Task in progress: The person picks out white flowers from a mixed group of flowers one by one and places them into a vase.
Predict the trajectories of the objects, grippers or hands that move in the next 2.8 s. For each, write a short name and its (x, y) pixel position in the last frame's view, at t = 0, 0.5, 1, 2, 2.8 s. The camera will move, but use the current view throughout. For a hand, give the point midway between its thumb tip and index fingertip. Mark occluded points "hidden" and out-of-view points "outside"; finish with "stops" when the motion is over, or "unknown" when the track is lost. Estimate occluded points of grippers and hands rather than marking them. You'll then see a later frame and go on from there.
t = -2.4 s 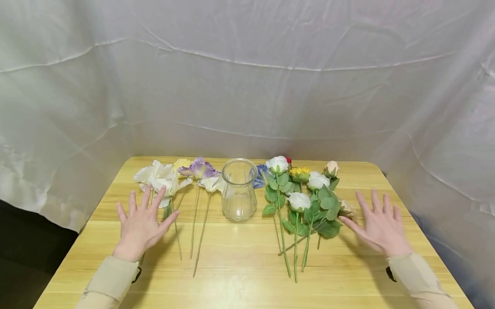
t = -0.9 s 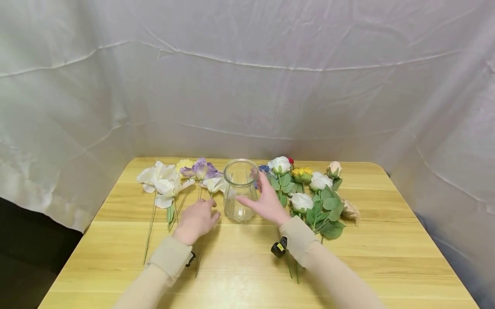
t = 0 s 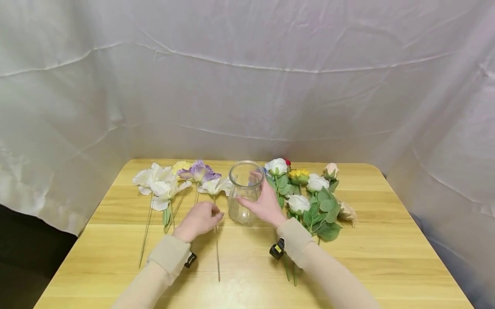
white iris flower: (215, 186) (222, 180) (223, 168) (213, 125) (195, 71)
left hand: (223, 215) (226, 212) (226, 203) (217, 160) (213, 120)

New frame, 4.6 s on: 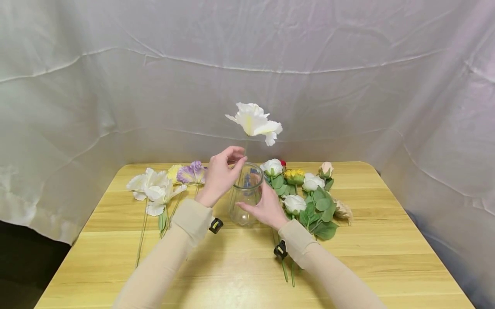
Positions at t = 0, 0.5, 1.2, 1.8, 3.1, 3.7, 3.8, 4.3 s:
white iris flower: (254, 124) (260, 134) (263, 141) (275, 148) (272, 144) stops
left hand: (247, 155) (251, 162) (253, 168) (252, 167) (223, 172) (187, 182) (180, 186) (173, 208)

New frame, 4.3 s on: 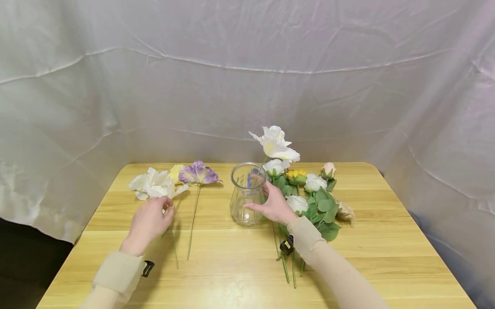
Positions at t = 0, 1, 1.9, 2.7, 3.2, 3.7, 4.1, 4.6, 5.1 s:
white iris flower: (161, 188) (161, 188) (164, 187) (166, 166) (166, 155) (173, 145) (188, 125) (208, 92) (231, 83)
left hand: (174, 208) (179, 228) (178, 214) (173, 198) (177, 191) (184, 179) (197, 163) (217, 140) (238, 135)

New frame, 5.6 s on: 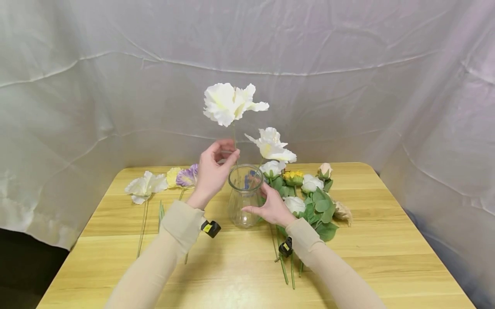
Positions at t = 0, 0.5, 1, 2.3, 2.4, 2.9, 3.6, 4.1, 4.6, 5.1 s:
white iris flower: (231, 104) (240, 116) (236, 126) (250, 138) (251, 138) (249, 152) (237, 153) stops
left hand: (239, 148) (242, 155) (240, 161) (246, 172) (247, 172) (248, 171) (232, 175) (231, 187) (211, 197) (162, 208)

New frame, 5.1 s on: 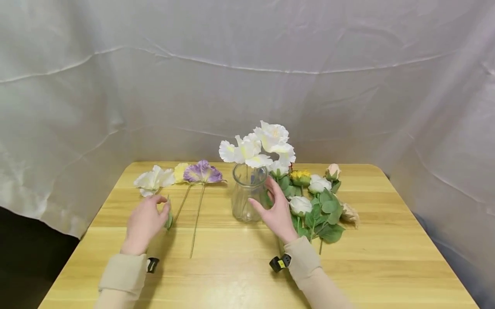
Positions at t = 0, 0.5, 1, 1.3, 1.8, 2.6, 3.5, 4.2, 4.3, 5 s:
white iris flower: (154, 180) (154, 180) (154, 180) (154, 179) (154, 180) (150, 176) (145, 153) (154, 129) (158, 124) (184, 78)
left hand: (169, 203) (159, 210) (158, 213) (157, 215) (159, 215) (159, 211) (157, 197) (173, 178) (177, 174) (205, 143)

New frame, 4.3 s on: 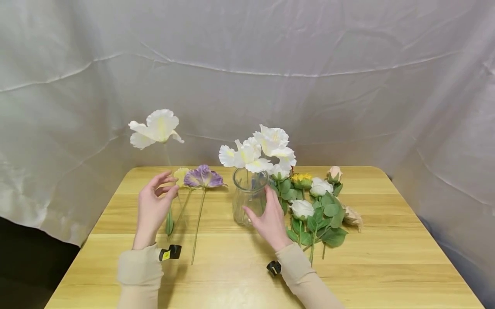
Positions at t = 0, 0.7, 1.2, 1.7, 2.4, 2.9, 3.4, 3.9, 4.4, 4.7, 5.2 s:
white iris flower: (157, 130) (182, 83) (184, 66) (189, 76) (205, 103) (208, 126) (215, 135) (222, 144) (223, 149) (221, 153) (216, 152)
left hand: (177, 179) (205, 147) (217, 133) (222, 138) (231, 152) (236, 162) (239, 169) (238, 173) (236, 167) (236, 168) (232, 176)

